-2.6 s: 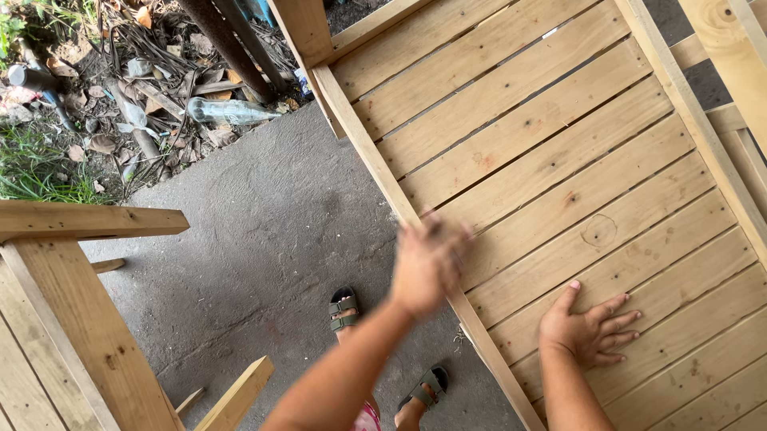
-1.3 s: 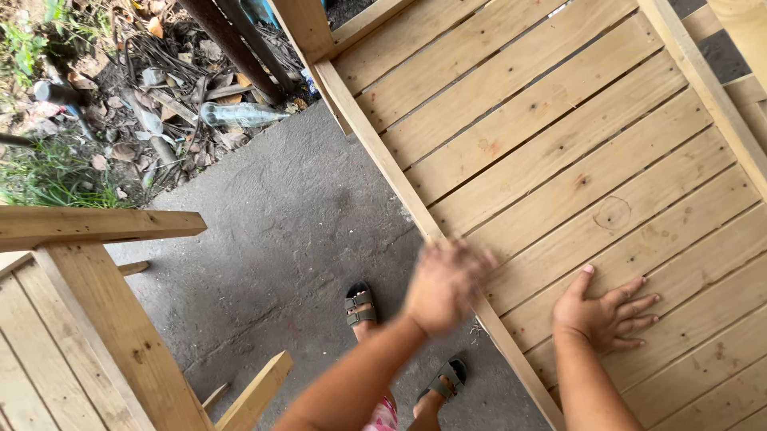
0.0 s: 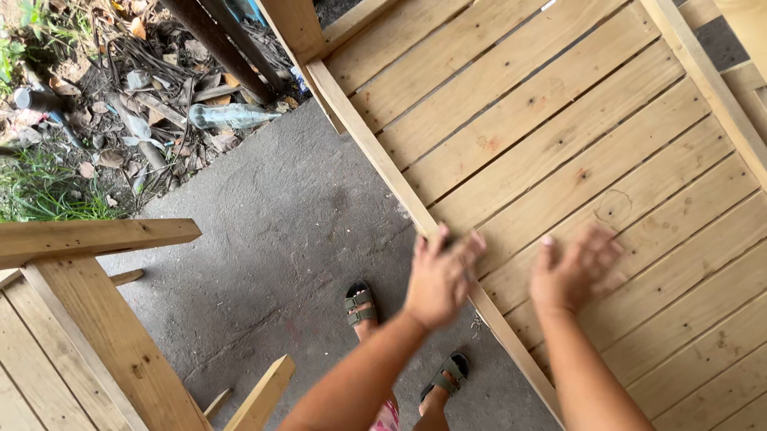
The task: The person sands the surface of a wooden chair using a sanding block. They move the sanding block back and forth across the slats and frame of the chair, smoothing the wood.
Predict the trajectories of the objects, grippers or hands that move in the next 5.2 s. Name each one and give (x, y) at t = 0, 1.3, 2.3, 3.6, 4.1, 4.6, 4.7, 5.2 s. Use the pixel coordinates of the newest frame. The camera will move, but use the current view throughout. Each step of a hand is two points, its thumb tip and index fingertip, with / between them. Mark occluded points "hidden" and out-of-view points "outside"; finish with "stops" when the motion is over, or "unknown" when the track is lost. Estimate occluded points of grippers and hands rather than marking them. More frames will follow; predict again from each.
black sanding block: (449, 245) (367, 119) (355, 121) (389, 171) (360, 120) (337, 86) (363, 131) (355, 107)
left hand: (465, 265)/(478, 233) (379, 113)/(329, 103) (357, 114)/(323, 117) (386, 164)/(360, 161) (358, 114)/(344, 118) (344, 86)/(338, 98) (370, 127)/(352, 129) (357, 105)/(340, 104)
right hand: (547, 237)/(594, 220) (472, 229)/(480, 192) (477, 224)/(492, 176) (510, 193)/(557, 151) (507, 186)/(550, 146) stops

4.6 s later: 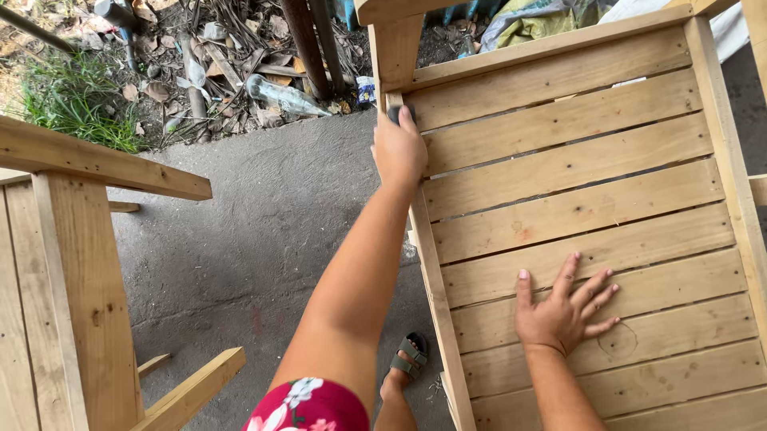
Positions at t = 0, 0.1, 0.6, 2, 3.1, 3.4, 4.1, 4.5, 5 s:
black sanding block: (399, 116) (406, 167) (408, 143) (434, 228) (421, 200) (417, 188) (424, 227) (431, 260) (428, 220)
left hand: (406, 119)/(395, 127) (415, 167)/(396, 160) (411, 142)/(394, 133) (423, 201)/(416, 197) (421, 193)/(416, 180) (406, 169)/(426, 168) (412, 184)/(437, 184) (418, 216)/(443, 218) (422, 208)/(434, 204)
right hand: (522, 274)/(578, 252) (522, 273)/(578, 252) (526, 271)/(580, 250) (500, 270)/(534, 240) stops

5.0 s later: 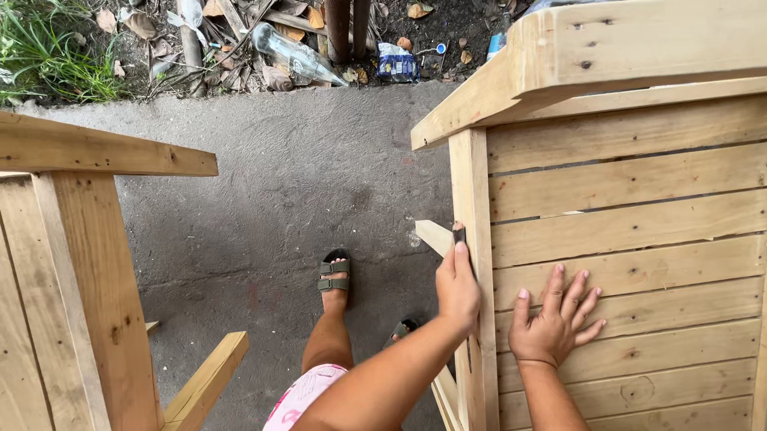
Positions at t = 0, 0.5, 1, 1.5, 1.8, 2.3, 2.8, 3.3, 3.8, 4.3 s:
black sanding block: (460, 238) (458, 206) (459, 148) (461, 159) (461, 249) (457, 251) (453, 204) (449, 150) (452, 276) (453, 277)
left hand: (459, 228)/(467, 220) (456, 200)/(468, 197) (461, 170)/(471, 166) (463, 176)/(476, 182) (459, 253)/(469, 248) (458, 251)/(472, 252) (454, 250)/(472, 252) (452, 171)/(465, 171) (455, 289)/(464, 292) (453, 289)/(472, 289)
right hand: (521, 291)/(560, 265) (521, 290)/(560, 263) (520, 289)/(558, 262) (520, 290)/(558, 263) (520, 290)/(559, 263) (520, 288)/(559, 261) (519, 287)/(559, 260) (513, 286)/(552, 258) (519, 282)/(557, 256) (477, 354)/(500, 318)

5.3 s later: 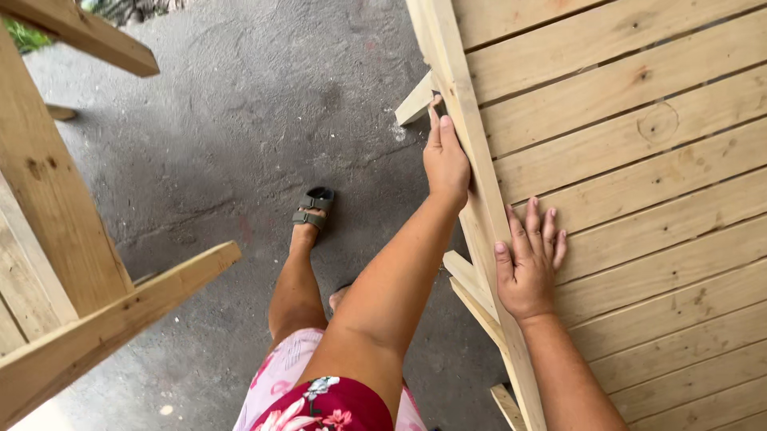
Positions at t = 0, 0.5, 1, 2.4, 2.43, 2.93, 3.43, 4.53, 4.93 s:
black sanding block: (440, 109) (429, 65) (474, 201) (439, 286) (441, 277) (459, 205) (447, 200) (429, 139) (428, 125)
left hand: (449, 129)/(453, 116) (440, 101)/(441, 90) (457, 183)/(479, 188) (507, 240)/(553, 249) (506, 243)/(551, 254) (532, 243)/(580, 250) (504, 254)/(498, 266) stops
right hand: (499, 244)/(510, 208) (499, 245)/(499, 213) (505, 256)/(522, 201) (445, 288)/(461, 326) (448, 272)/(464, 308) (471, 219)/(459, 242) (460, 209)/(454, 232) (432, 164)/(418, 145) (434, 164)/(432, 142)

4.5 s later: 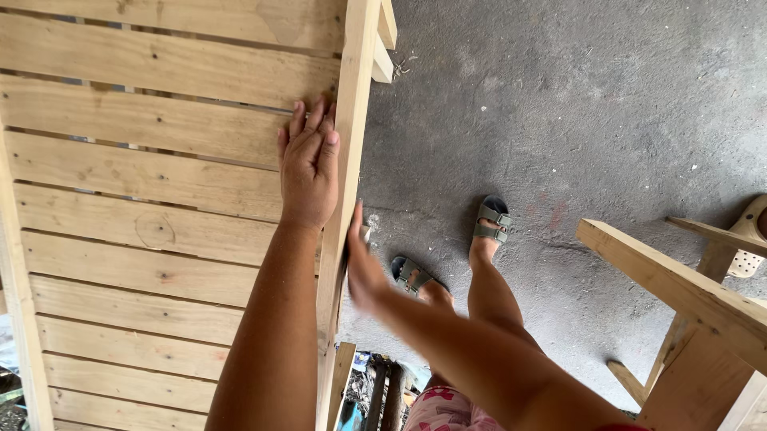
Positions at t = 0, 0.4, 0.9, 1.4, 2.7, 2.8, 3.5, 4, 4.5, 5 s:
black sanding block: (355, 244) (351, 261) (366, 169) (363, 28) (354, 246) (354, 217) (379, 67) (371, 20) outside (356, 81)
left hand: (332, 132)/(341, 113) (338, 131)/(341, 109) (335, 135)/(339, 112) (282, 96)/(257, 61) (272, 101)/(232, 67) (272, 101)/(232, 69) (273, 102)/(234, 70) (273, 107)/(234, 74) (279, 116)/(239, 83) (296, 55)/(242, 26)
right hand: (362, 229)/(365, 237) (361, 232)/(353, 236) (360, 151)/(374, 119) (350, 84)/(346, 39) (363, 207)/(371, 183) (365, 195)/(374, 176) (376, 70)/(372, 74) (351, 27)/outside outside (338, 138)/(340, 81)

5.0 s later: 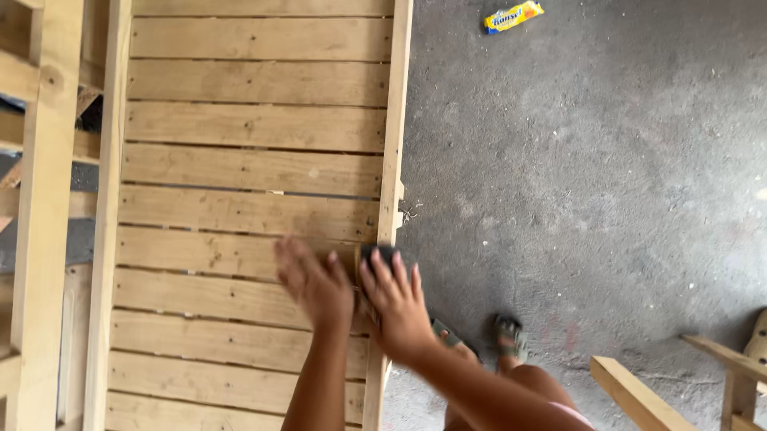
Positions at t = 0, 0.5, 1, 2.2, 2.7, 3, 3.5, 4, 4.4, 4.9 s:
black sanding block: (378, 263) (393, 77) (399, 183) (402, 162) (393, 174) (391, 252) (402, 101) (402, 138) (400, 139) (403, 121)
left hand: (330, 250)/(288, 234) (342, 202)/(315, 172) (336, 203)/(308, 173) (335, 196)/(307, 166) (338, 197)/(312, 169) (342, 198)/(317, 169) (344, 161)/(306, 137) (345, 100)/(313, 76) stops
right hand: (364, 311)/(365, 266) (379, 94)/(393, 50) (396, 170)/(402, 148) (401, 149)/(398, 133) (379, 169)/(400, 127) (377, 246)/(398, 202) (401, 111)/(406, 87) (401, 114)/(401, 116) (400, 124)/(399, 128) (402, 102)/(401, 104)

